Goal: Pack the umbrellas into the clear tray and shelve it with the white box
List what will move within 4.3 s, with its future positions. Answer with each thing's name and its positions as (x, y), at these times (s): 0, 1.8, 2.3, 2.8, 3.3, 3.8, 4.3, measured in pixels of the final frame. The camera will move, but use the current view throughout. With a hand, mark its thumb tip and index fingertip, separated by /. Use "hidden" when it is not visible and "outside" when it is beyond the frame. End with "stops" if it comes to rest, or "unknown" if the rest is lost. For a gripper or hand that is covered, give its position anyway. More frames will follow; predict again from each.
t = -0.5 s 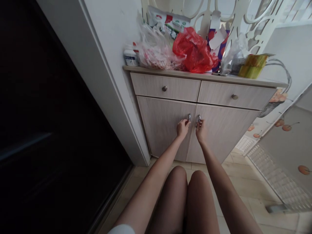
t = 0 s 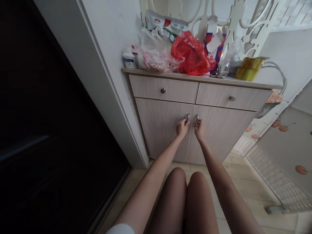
left cabinet door: (166, 130) (165, 131) (164, 136) (158, 138) (146, 149) (127, 152) (113, 148)
right cabinet door: (219, 134) (220, 137) (222, 142) (236, 153) (251, 170) (276, 177) (277, 170)
left hand: (189, 122)/(188, 122) (186, 115)/(187, 123) (184, 128)/(185, 128) (166, 144)/(167, 142) (137, 156)/(136, 152) (102, 161)/(100, 161) (87, 170)/(82, 164)
right hand: (196, 121)/(196, 121) (199, 118)/(199, 122) (201, 131)/(199, 132) (226, 154)/(221, 155) (260, 176)/(252, 174) (311, 195)/(300, 195) unknown

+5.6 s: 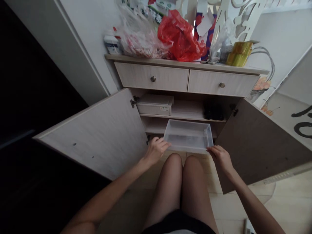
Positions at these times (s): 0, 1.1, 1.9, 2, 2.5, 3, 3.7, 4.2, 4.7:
clear plastic tray: (188, 136) (184, 153) (185, 154) (185, 154) (184, 153) stops
dark plaid folded umbrella: (208, 110) (208, 109) (195, 132) (189, 142) (182, 148) (181, 145) stops
navy blue folded umbrella: (214, 112) (214, 112) (214, 112) (214, 112) (214, 112) (213, 110) (204, 114) (185, 155) (181, 155)
left hand: (165, 146)/(171, 146) (162, 159)/(164, 154) stops
right hand: (208, 150)/(205, 150) (203, 115)/(208, 113) (212, 138)/(211, 135) (209, 146)/(206, 142) (200, 152)/(196, 148) (208, 117)/(210, 115) (212, 120)/(213, 118) (200, 156)/(197, 153) (199, 155)/(194, 152)

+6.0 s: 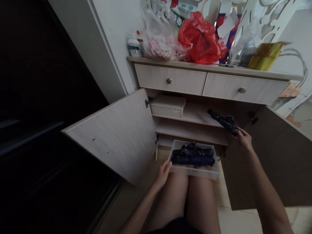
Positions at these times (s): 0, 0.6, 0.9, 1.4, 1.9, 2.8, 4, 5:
clear plastic tray: (194, 159) (193, 160) (193, 160) (192, 159) (194, 158) (193, 158) (216, 145) hidden
white box: (168, 106) (168, 106) (168, 106) (168, 106) (170, 107) (184, 111) (174, 135) (190, 141)
dark patterned folded umbrella: (224, 122) (193, 167) (193, 167) (193, 167) (193, 167) (193, 167) (193, 167) hidden
left hand: (172, 162)/(173, 158) (172, 163)/(173, 157) (172, 164)/(173, 158) (171, 119)/(170, 113) (179, 110)/(181, 108) (169, 108)/(168, 111) (150, 135)/(153, 134) (167, 141)/(169, 141)
right hand: (235, 129)/(235, 127) (210, 171)/(207, 168) (214, 153)/(211, 148) (215, 157)/(211, 151) (217, 158)/(213, 151) (215, 158)/(213, 151) (234, 143)/(232, 139) (219, 137)/(208, 135)

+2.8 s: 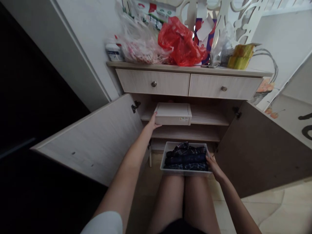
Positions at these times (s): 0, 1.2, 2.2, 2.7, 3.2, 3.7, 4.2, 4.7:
clear plastic tray: (186, 159) (207, 143) hidden hidden hidden hidden hidden hidden
white box: (173, 114) (164, 139) (181, 143) (187, 123) (187, 114) (186, 111) (186, 107) (186, 105)
left hand: (157, 112)/(157, 115) (140, 141)/(143, 140) (158, 145)/(160, 145) (168, 122)/(167, 124) (171, 115)/(167, 116) (173, 118)/(172, 118) (173, 112)/(172, 113) (173, 110)/(173, 112)
right hand: (207, 156)/(204, 149) (223, 140)/(221, 135) (208, 135)/(199, 135) unknown

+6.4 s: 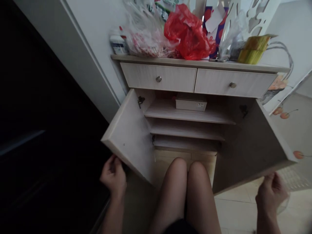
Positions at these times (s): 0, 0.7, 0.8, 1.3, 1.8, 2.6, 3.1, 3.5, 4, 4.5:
left cabinet door: (133, 138) (162, 124) (163, 123) (164, 121) (163, 121) (163, 122) stops
right cabinet door: (249, 146) (220, 130) (221, 129) (219, 126) (219, 125) (220, 127) (220, 127) (220, 127) (218, 126) (222, 131)
left hand: (118, 159)/(116, 156) (180, 127)/(180, 128) (182, 125)/(182, 126) (187, 117)/(186, 118) (187, 115)/(187, 116) (182, 124)/(180, 121) (175, 130)/(176, 122) (177, 130)/(178, 122) (188, 113)/(187, 111) (181, 125)/(182, 125)
right hand: (270, 174)/(262, 170) (203, 128)/(201, 129) (200, 124)/(198, 126) (196, 115)/(195, 116) (194, 112)/(193, 114) (198, 124)/(200, 122) (206, 137)/(207, 123) (201, 133)/(202, 123) (194, 110)/(195, 109) (204, 128)/(202, 127)

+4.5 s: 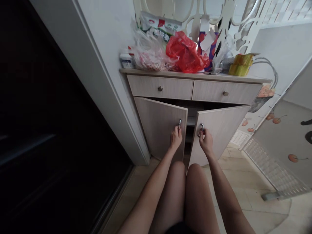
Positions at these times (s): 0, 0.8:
left cabinet door: (163, 129) (144, 143)
right cabinet door: (217, 135) (241, 153)
left hand: (180, 129)/(181, 129) (136, 154)/(135, 152)
right hand: (201, 131)/(200, 131) (254, 166)/(260, 163)

